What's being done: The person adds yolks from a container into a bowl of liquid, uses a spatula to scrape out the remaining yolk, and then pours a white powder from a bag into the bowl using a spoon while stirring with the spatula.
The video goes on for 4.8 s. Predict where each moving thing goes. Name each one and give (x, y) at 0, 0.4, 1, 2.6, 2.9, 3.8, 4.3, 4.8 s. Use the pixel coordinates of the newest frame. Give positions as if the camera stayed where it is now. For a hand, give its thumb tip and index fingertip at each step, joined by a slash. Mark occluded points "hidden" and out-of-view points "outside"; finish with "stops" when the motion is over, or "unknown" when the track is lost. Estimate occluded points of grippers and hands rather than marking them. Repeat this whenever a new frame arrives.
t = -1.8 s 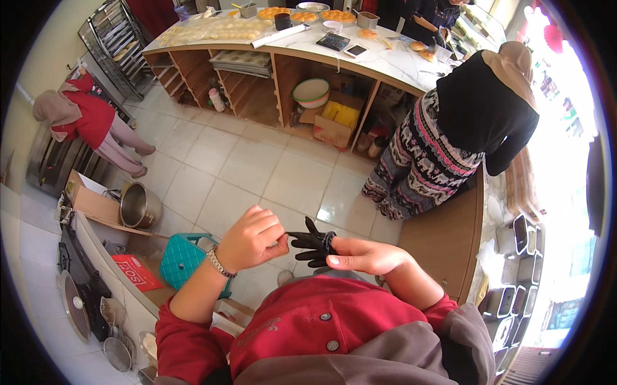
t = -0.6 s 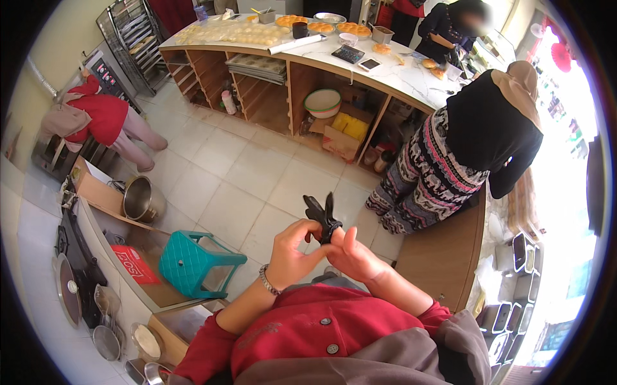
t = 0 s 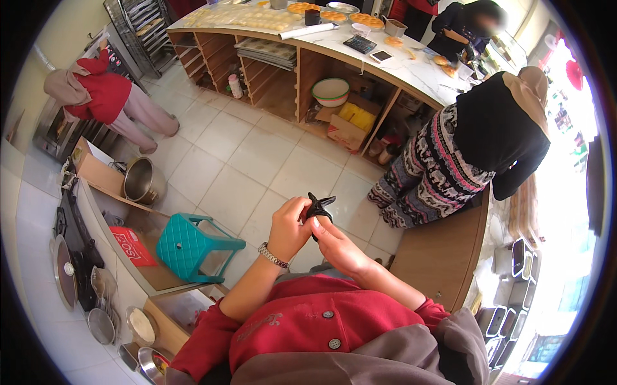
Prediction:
black rubber glove: (318, 209) (322, 213) (334, 212) (267, 221) (245, 231) (245, 231) (263, 277) (258, 275)
left hand: (317, 214)/(309, 206) (319, 218)/(313, 209) (314, 239)/(308, 236) (254, 243)/(256, 239) (242, 248)/(243, 242) (223, 248)/(228, 244) (274, 308)/(263, 307) (253, 320)/(234, 323)
right hand: (315, 221)/(300, 222) (338, 212)/(309, 212) (391, 213)/(329, 199) (292, 196)/(258, 212) (257, 222)/(233, 227) (248, 245)/(235, 229) (288, 270)/(250, 281) (301, 295)/(248, 280)

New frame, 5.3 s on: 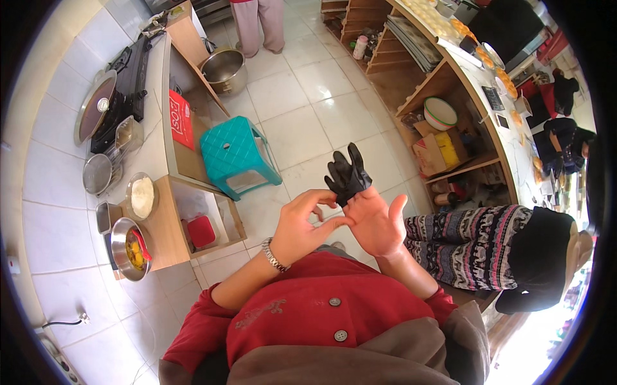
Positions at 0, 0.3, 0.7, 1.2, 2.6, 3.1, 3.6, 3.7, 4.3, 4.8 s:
black rubber glove: (348, 176) (339, 182) (347, 179) (351, 178) (347, 204) (354, 179) (345, 171) (341, 171) (337, 163) (332, 165)
left hand: (337, 213)/(333, 199) (328, 212)/(327, 203) (323, 201)/(323, 196) (322, 190)/(317, 187) (323, 220)/(317, 218) (323, 194)/(325, 184) (320, 183)/(318, 176) (317, 179)/(315, 171) (289, 153)/(292, 155) (308, 175)/(310, 174)
right hand: (407, 194)/(346, 170) (394, 186)/(338, 175) (395, 191)/(346, 171) (404, 183)/(353, 157) (389, 204)/(341, 195) (398, 173)/(348, 170) (381, 160)/(337, 161) (376, 159)/(333, 160) (372, 152)/(330, 153) (358, 154)/(326, 152)

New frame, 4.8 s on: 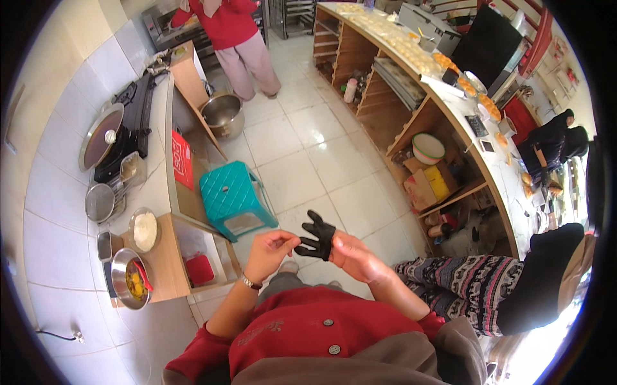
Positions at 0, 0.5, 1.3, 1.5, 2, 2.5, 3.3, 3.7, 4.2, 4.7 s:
black rubber glove: (317, 238) (304, 237) (346, 267) (352, 261) (346, 255) (328, 248) (299, 266) (327, 223) (370, 230) (407, 221)
left hand: (296, 243)/(298, 241) (292, 233)/(289, 229) (308, 281)/(293, 278) (310, 272)/(299, 268) (320, 259)/(319, 256) (309, 235)/(304, 226) (318, 232)/(316, 226) (315, 218)/(314, 213) (342, 200)/(346, 204) (373, 209)/(376, 215)
right hand: (338, 237)/(311, 228) (313, 236)/(295, 233) (390, 266)/(349, 265) (410, 268)/(355, 260) (383, 273)/(342, 255) (370, 251)/(333, 244) (298, 257)/(294, 255) (346, 220)/(334, 221) (392, 242)/(395, 237) (421, 218)/(421, 213)

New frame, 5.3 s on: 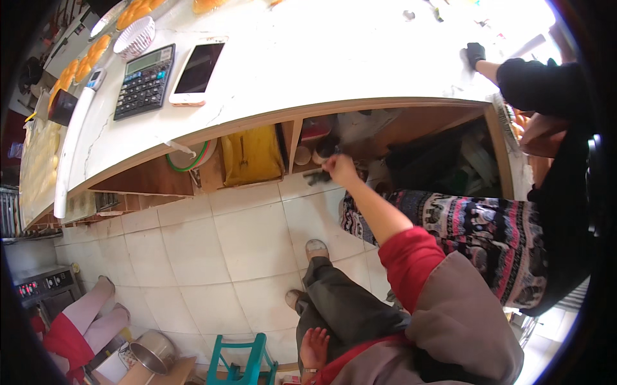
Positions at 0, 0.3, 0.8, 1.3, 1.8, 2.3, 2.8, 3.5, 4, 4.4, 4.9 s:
blue and white plastic bag of powder: hidden hidden hidden hidden (356, 164) (324, 239) (302, 316) outside outside outside outside
white spoon with black cap: hidden hidden hidden hidden hidden (322, 227) (291, 314) outside hidden outside outside
left hand: (307, 333)/(311, 331) (305, 340)/(309, 338) (290, 327)/(289, 326) (259, 288)/(267, 294) (269, 283)/(266, 278) unknown
right hand: (321, 167)/(325, 167) (307, 127)/(306, 124) (346, 171)/(347, 171) (336, 155)/(337, 147) (356, 175)/(357, 172) (333, 243)/(334, 238) (310, 315)/(311, 309) outside unknown

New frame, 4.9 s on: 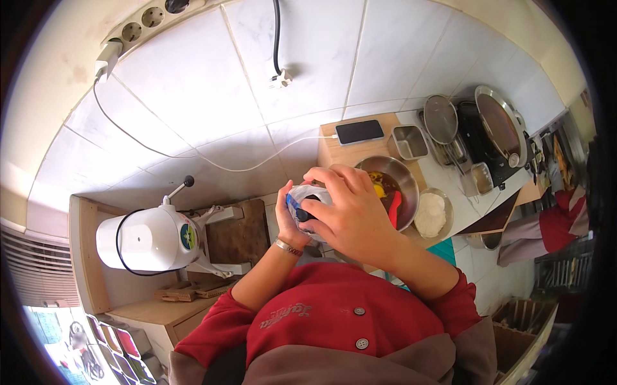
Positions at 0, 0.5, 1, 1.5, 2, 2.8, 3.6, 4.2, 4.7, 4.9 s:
blue and white plastic bag of powder: (304, 206) (276, 186) (287, 174) (311, 182) (334, 185) (337, 179) (337, 177) (326, 163) (339, 185) (336, 200)
white spoon with black cap: (308, 209) (286, 179) (292, 171) (348, 204) (380, 220) (388, 215) (390, 213) (404, 208) (382, 198) (365, 200)
left hand: (287, 183)/(308, 181) (255, 162)/(274, 159) (268, 152)/(289, 152) (288, 156)/(307, 159) (307, 159)/(325, 165) (310, 155)/(328, 162) (309, 154)/(327, 162) (296, 146)/(314, 153) (317, 161)/(336, 169) (327, 169)/(344, 180)
right hand: (315, 223)/(310, 202) (298, 197)/(298, 178) (299, 193)/(296, 174) (360, 228)/(363, 211) (385, 244)/(395, 232) (390, 239)/(402, 227) (392, 236)/(404, 225) (407, 233)/(410, 221) (398, 225)/(398, 207) (371, 226)/(372, 206)

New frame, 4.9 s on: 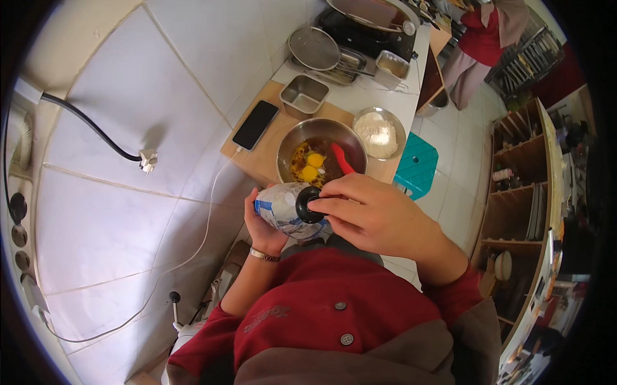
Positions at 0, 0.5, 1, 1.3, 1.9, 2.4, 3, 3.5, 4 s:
blue and white plastic bag of powder: (287, 210) (299, 211) (411, 236) (448, 240) (488, 273) (467, 320) (452, 335) (466, 330) hidden
white spoon with black cap: (309, 204) (321, 211) (424, 243) (440, 248) (482, 273) (463, 322) (449, 336) hidden hidden
left hand: (255, 191)/(278, 184) (265, 186)/(287, 180) (374, 205)/(393, 210) (441, 225)/(446, 232) (478, 254)/(471, 266) (489, 260)/(481, 264) (479, 282)/(471, 284) (492, 276)/(490, 277) (503, 262)/(508, 245)
right hand: (337, 219)/(321, 206) (343, 231)/(328, 215) (430, 254)/(427, 239) (485, 290)/(494, 274) (491, 284)/(488, 288) (462, 319)/(459, 321) (445, 340)/(446, 340) (459, 329)/(456, 331) (494, 242)/(478, 243)

